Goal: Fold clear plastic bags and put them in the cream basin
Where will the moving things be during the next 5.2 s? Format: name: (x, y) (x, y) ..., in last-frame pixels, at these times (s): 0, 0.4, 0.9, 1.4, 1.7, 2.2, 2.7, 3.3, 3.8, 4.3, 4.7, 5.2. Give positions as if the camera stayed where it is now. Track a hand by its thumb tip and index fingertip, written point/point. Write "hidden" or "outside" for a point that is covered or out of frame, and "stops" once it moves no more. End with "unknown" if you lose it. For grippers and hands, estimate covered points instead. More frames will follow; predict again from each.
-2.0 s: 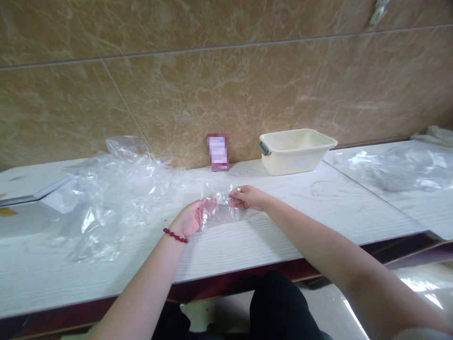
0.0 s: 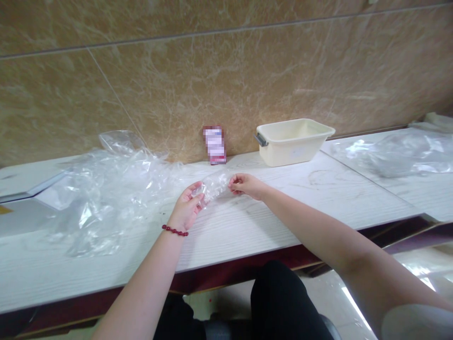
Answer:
clear plastic bag: (214, 188) (218, 188) (219, 191) (220, 192) (218, 192) (217, 192) (217, 191) (217, 190) (218, 188) (227, 188) (230, 202) (226, 196)
left hand: (205, 195)/(201, 184) (208, 198)/(204, 185) (210, 199)/(205, 184) (213, 201)/(211, 187) (215, 203)/(211, 187) (213, 203)/(209, 184) (212, 200)/(206, 183) (210, 198)/(204, 181) (217, 194)/(204, 174) unknown
right hand: (228, 187)/(231, 185) (228, 187)/(227, 179) (228, 183)/(232, 185) (228, 181)/(233, 182) (230, 181)/(232, 177) (232, 182)/(226, 182) (230, 184)/(228, 181) (232, 178)/(235, 184) (231, 178)/(226, 184) (232, 180)/(233, 178) (229, 185)/(229, 184) (229, 186)/(230, 189)

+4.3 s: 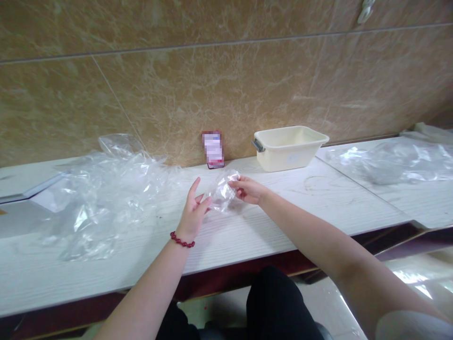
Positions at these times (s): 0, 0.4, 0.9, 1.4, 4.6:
clear plastic bag: (224, 193) (226, 206) (223, 200) (222, 201) hidden
right hand: (229, 185)/(230, 183) (226, 189)/(226, 188) (226, 190)/(227, 193) (226, 190)/(228, 189) (274, 117)/(275, 121)

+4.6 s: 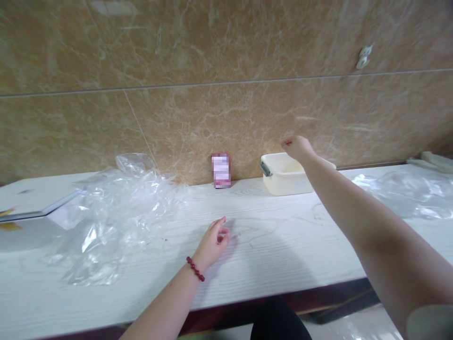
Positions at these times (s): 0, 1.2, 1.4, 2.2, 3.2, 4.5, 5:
clear plastic bag: hidden hidden (128, 210) (116, 192) (214, 223) (203, 209) (198, 205)
left hand: (227, 234)/(228, 219) (146, 221)/(147, 206) (131, 215)/(133, 214) (109, 168)/(100, 173) (205, 215)/(203, 215) (167, 208)/(169, 206) (147, 208)/(151, 204)
right hand: (282, 145)/(283, 148) (240, 198)/(240, 198) (240, 198)/(240, 198) (240, 198)/(240, 199) (225, 214)/(223, 210) (235, 202)/(234, 201) (239, 200)/(237, 199)

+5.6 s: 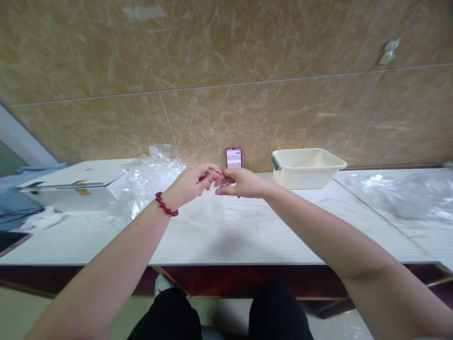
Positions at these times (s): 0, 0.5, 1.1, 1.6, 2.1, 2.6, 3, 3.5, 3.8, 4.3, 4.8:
clear plastic bag: (211, 201) (219, 221) (227, 217) (227, 200) (228, 182) (235, 205) (234, 210) (236, 207) (235, 207) (234, 209) (232, 211)
left hand: (217, 179)/(220, 173) (206, 188)/(203, 187) (208, 187)/(207, 193) (217, 178)/(214, 177) (212, 170)/(211, 168) (221, 221)/(224, 222) (217, 220)/(219, 218) (243, 221)/(247, 213) (230, 214)/(227, 203) (232, 218)/(228, 202) (228, 238)/(228, 213)
right hand: (217, 194)/(216, 186) (239, 182)/(241, 188) (246, 172)/(248, 178) (242, 167)/(246, 166) (247, 165)/(247, 164) (253, 224)/(246, 224) (255, 235)/(249, 234) (250, 214)/(245, 212) (246, 225)/(242, 216) (237, 216)/(240, 201) (239, 202)/(243, 192)

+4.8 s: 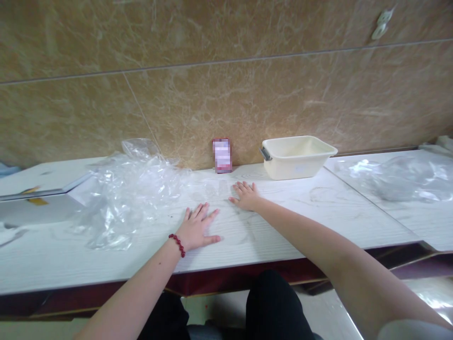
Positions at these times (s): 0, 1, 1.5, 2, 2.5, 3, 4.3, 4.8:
left hand: (219, 239)/(218, 210) (244, 219)/(243, 209) (239, 210)/(243, 207) (234, 192)/(236, 193) (233, 185)/(240, 196) (233, 207)/(235, 204) (242, 220)/(241, 213) (221, 219)/(223, 216)
right hand: (229, 198)/(233, 186) (256, 193)/(254, 194) (259, 198)/(260, 201) (247, 195)/(245, 190) (238, 194)/(241, 191) (247, 206)/(244, 202) (252, 221)/(242, 205) (252, 221)/(243, 205)

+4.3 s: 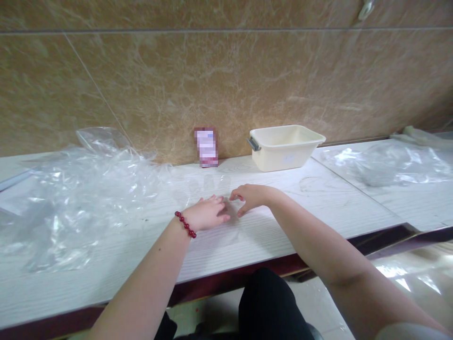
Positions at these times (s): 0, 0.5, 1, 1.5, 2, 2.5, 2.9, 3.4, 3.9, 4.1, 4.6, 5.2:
clear plastic bag: (214, 205) (213, 205) (209, 208) (209, 207) (208, 207) (207, 207) (207, 208) (207, 208) (207, 209) (206, 209) (207, 209) (203, 209)
left hand: (230, 217)/(230, 210) (206, 218)/(208, 214) (174, 194)/(170, 194) (184, 191)/(184, 191) (188, 188)/(179, 178) (190, 187)/(187, 179) (187, 191)/(189, 187) (188, 199)/(191, 191) (192, 206)/(193, 196) (192, 206)/(193, 195) (188, 211)/(190, 196) (183, 194)/(186, 188)
right hand: (241, 218)/(230, 200) (241, 218)/(231, 200) (232, 203)/(228, 192) (230, 195)/(227, 189) (210, 188)/(209, 183) (195, 192)/(192, 175) (207, 191)/(203, 192) (208, 193)/(203, 194) (213, 189)/(210, 192) (205, 194)/(203, 192) (212, 196)/(211, 190) (214, 199)/(215, 197)

